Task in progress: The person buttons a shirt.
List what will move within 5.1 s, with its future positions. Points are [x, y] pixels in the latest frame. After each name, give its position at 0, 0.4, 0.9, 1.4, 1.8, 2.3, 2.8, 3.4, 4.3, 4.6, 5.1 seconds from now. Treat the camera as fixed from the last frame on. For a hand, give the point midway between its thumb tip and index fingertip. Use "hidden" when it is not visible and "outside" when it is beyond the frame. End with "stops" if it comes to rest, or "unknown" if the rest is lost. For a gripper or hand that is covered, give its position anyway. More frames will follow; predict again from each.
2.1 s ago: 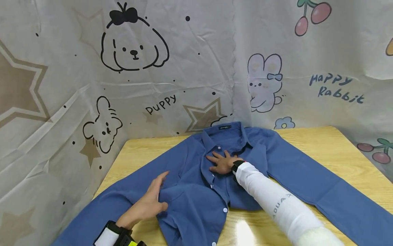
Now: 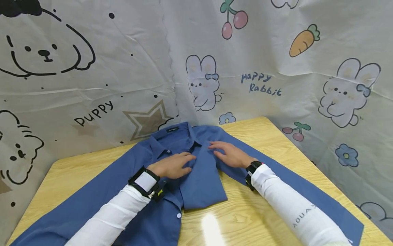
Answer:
left hand: [190, 161] [194, 160] [193, 160] [193, 161] [193, 160] [193, 160] [195, 157] [193, 152] [191, 153] [193, 152] [190, 148]
right hand: [207, 149] [214, 153] [218, 162] [213, 173] [214, 183] [210, 182] [212, 181] [210, 177] [208, 187] [207, 178] [211, 181]

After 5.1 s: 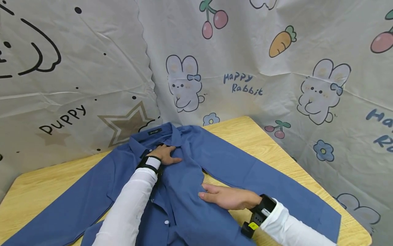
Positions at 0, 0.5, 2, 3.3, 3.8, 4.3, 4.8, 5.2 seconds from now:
blue button-up shirt: [167, 189] [167, 187] [167, 188] [160, 195] [160, 194] [162, 190] [162, 189] [162, 187]
left hand: [174, 152] [174, 149] [175, 150] [125, 173] [131, 179] [125, 175] [125, 171] [126, 169]
right hand: [195, 186] [189, 183] [202, 192] [162, 167] [162, 173] [169, 167] [169, 164] [169, 163]

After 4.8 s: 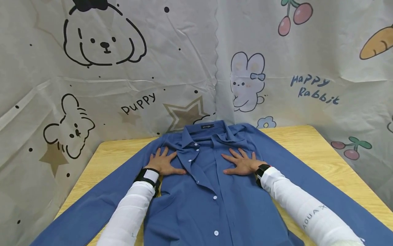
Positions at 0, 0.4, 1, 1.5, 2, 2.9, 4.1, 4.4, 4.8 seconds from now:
right hand: [218, 161] [219, 160] [218, 158] [219, 155] [227, 143] [220, 140] [217, 139] stops

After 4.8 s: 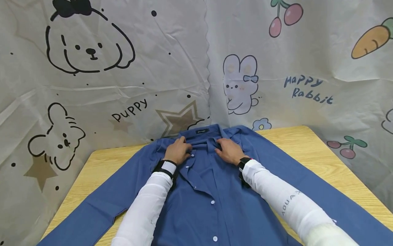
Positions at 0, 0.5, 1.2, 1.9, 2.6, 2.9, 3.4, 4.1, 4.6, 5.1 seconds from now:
left hand: [187, 152] [185, 147] [179, 140] [181, 140] [185, 144] [190, 150] [195, 154] [200, 161] [197, 161] [190, 158]
right hand: [211, 144] [212, 145] [213, 136] [210, 135] [208, 146] [206, 151] [202, 153] [201, 154] [211, 155] [213, 151]

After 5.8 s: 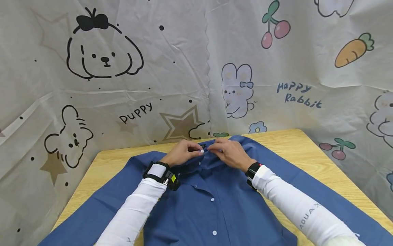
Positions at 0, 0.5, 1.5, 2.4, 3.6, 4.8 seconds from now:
left hand: [199, 151] [205, 150] [211, 148] [212, 144] [212, 149] [214, 151]
right hand: [205, 150] [208, 146] [215, 147] [214, 149] [213, 152] [216, 153]

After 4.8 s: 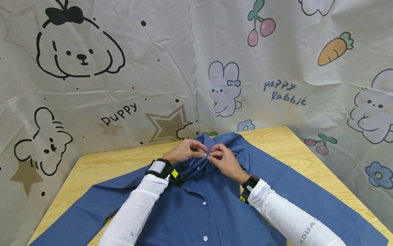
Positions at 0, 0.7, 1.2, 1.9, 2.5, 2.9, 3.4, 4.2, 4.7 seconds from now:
left hand: [202, 152] [202, 148] [201, 147] [203, 145] [202, 144] [204, 145] [205, 144] [203, 144] [200, 143]

